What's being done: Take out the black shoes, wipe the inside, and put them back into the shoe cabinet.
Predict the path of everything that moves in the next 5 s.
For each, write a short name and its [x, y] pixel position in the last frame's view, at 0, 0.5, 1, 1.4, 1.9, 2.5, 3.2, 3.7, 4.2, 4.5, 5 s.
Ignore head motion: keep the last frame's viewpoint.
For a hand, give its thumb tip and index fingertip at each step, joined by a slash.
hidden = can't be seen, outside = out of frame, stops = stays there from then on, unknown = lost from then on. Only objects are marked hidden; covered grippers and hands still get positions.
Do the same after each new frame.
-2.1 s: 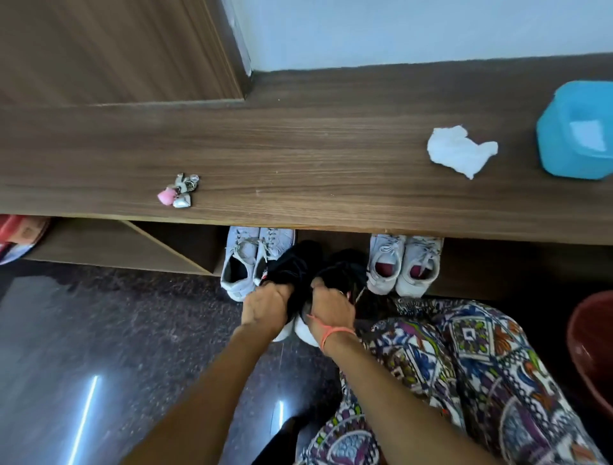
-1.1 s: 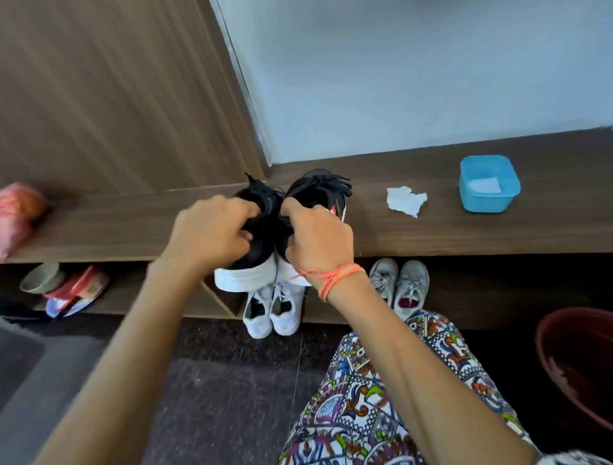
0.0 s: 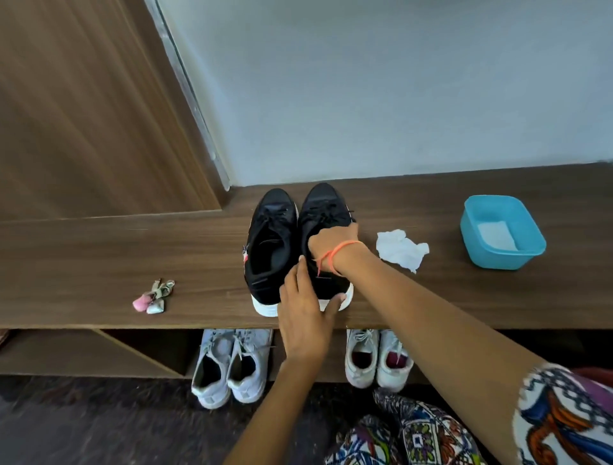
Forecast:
crumpled white wipe: [401, 250] [401, 250] [401, 250] [401, 250] [401, 250] [401, 250] [393, 249] [336, 243] [330, 245] hidden hidden
left hand: [339, 292]/[302, 255] [338, 283]/[301, 249] [338, 284]/[301, 251] [338, 283]/[300, 251] [337, 286]/[302, 252] [337, 285]/[302, 252] [349, 282]/[315, 251] [369, 290]/[308, 242] [365, 288]/[306, 246] [363, 289]/[307, 251] [360, 288]/[310, 256]
right hand: [322, 254]/[322, 258] [328, 256]/[330, 264] [321, 255]/[330, 262] [320, 256]/[332, 261] [328, 258]/[330, 261] [326, 260]/[332, 269] [400, 273]/[393, 253] [341, 249]/[343, 258] [339, 262]/[339, 271] [322, 260]/[319, 265] [322, 249]/[323, 252]

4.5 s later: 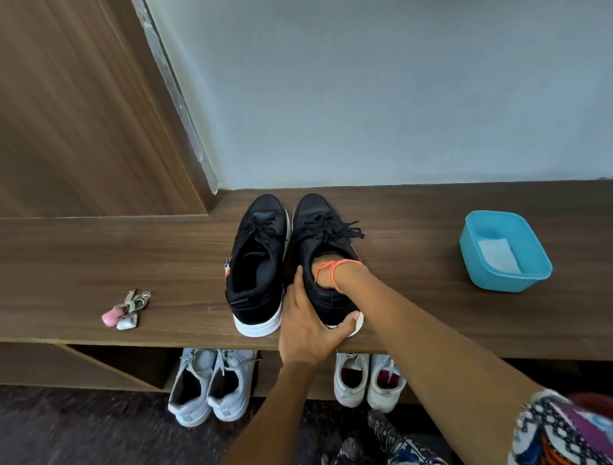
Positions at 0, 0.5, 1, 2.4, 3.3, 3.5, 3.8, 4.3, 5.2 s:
left hand: [356, 311]/[297, 265] [353, 308]/[300, 270] [354, 306]/[302, 270] [347, 304]/[307, 280] stops
right hand: [313, 276]/[310, 280] [313, 263]/[314, 265] [320, 275]/[324, 288] [315, 253]/[316, 254] [331, 272]/[334, 280] [322, 268]/[323, 272] [334, 276]/[341, 286] [321, 266]/[321, 281] [322, 256]/[322, 255]

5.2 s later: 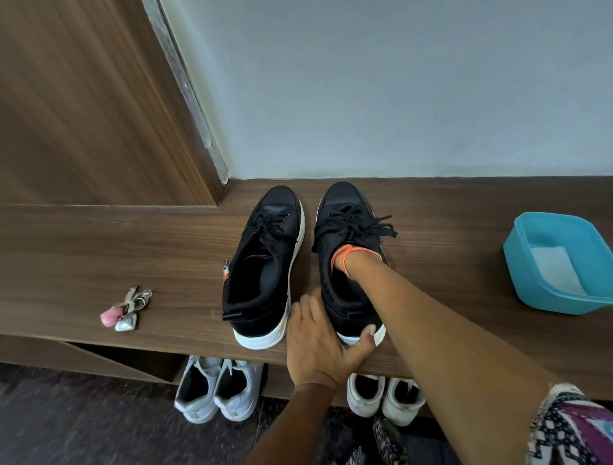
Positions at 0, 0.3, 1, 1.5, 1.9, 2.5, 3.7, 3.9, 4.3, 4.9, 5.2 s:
crumpled white wipe: hidden hidden hidden [337, 279] [335, 261] hidden hidden hidden hidden [355, 293] [359, 291]
right hand: [339, 260]/[338, 258] [342, 274]/[342, 281] [355, 286]/[354, 287] [337, 291]/[326, 284] [332, 270]/[334, 273] [350, 269]/[351, 276] [335, 272]/[332, 281] [328, 263]/[328, 259] [339, 267]/[334, 271] [340, 276]/[340, 280] [359, 273]/[349, 266]

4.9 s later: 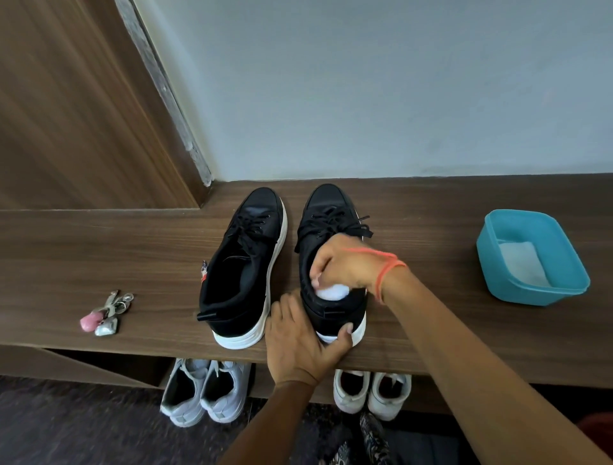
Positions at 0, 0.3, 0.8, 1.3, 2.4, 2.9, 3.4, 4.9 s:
black sneaker with white sole: [243, 267] [243, 267] [245, 255] [293, 279] [292, 274] [292, 279] [297, 277] [294, 265]
black sneaker with white sole: [331, 263] [330, 260] [344, 241] [347, 233] stops
crumpled white wipe: [332, 290] [335, 288] [362, 242] [365, 241] hidden hidden hidden hidden
left hand: [345, 313]/[304, 297] [344, 308]/[305, 295] [293, 304]/[266, 261] [294, 283]/[297, 269] [286, 255]/[279, 247] [310, 354]/[266, 285] [309, 348]/[268, 263] [306, 327]/[262, 259]
right hand: [318, 275]/[317, 278] [334, 271]/[325, 264] [368, 264]/[360, 241] [360, 251]/[349, 238] [287, 287]/[285, 277] [305, 300]/[316, 312] [302, 298]/[311, 310] [281, 272]/[283, 272]

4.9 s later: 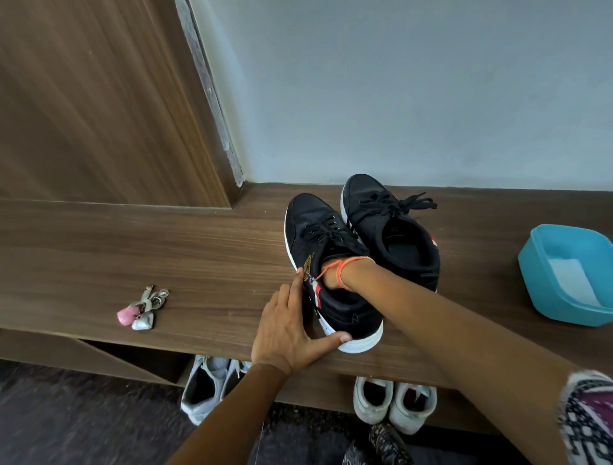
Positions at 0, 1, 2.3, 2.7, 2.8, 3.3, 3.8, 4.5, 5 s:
black sneaker with white sole: [330, 269] [329, 268] [330, 266] [331, 265] [331, 265] [331, 266] [333, 265] [334, 263] [310, 330]
black sneaker with white sole: [391, 237] [391, 237] [391, 237] [391, 237] [391, 237] [391, 237] [391, 237] [396, 245] [418, 336]
crumpled white wipe: hidden hidden hidden hidden hidden hidden [383, 242] [488, 288] [488, 288]
left hand: [351, 334]/[300, 262] [351, 331]/[299, 264] [354, 330]/[296, 260] [350, 327]/[296, 262] [351, 327]/[297, 263] [348, 326]/[296, 263] [352, 325]/[297, 267] [374, 303]/[357, 285] [347, 397]/[328, 373]
right hand: [320, 276]/[319, 277] [324, 264]/[318, 260] [337, 280]/[344, 292] [327, 271]/[327, 266] [330, 275]/[326, 266] [349, 260]/[343, 281] [398, 246]/[401, 248] [405, 296]/[412, 255] [383, 388]/[377, 357]

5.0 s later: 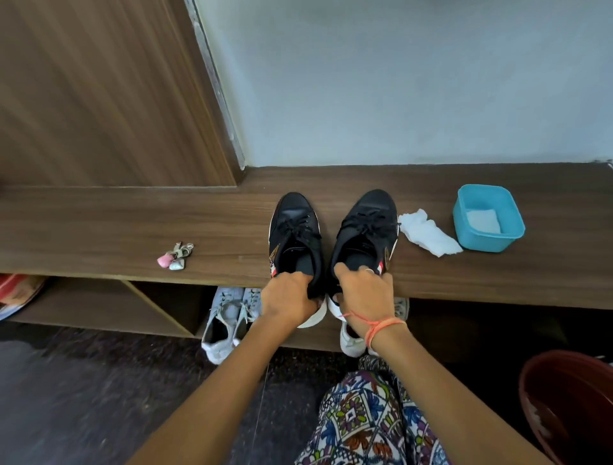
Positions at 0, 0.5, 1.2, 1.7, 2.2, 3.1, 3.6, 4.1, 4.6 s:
black sneaker with white sole: [296, 253] [254, 333] [224, 451] [269, 347] [278, 323] [284, 330] [286, 328] stops
black sneaker with white sole: [364, 249] [315, 334] [287, 437] [310, 356] [315, 321] [321, 329] stops
left hand: [321, 292]/[309, 283] [249, 417]/[243, 406] outside [278, 371]/[271, 361] [281, 332]/[283, 329] [276, 354]/[284, 349] [302, 361]/[309, 344] [356, 358]/[357, 341] [355, 369]/[357, 358]
right hand: [342, 281]/[339, 265] [291, 459]/[277, 450] outside/[256, 441] [301, 363]/[293, 351] [321, 326]/[318, 324] [313, 346]/[317, 350] [315, 342]/[321, 341] [360, 348]/[368, 324] [370, 359]/[376, 354]

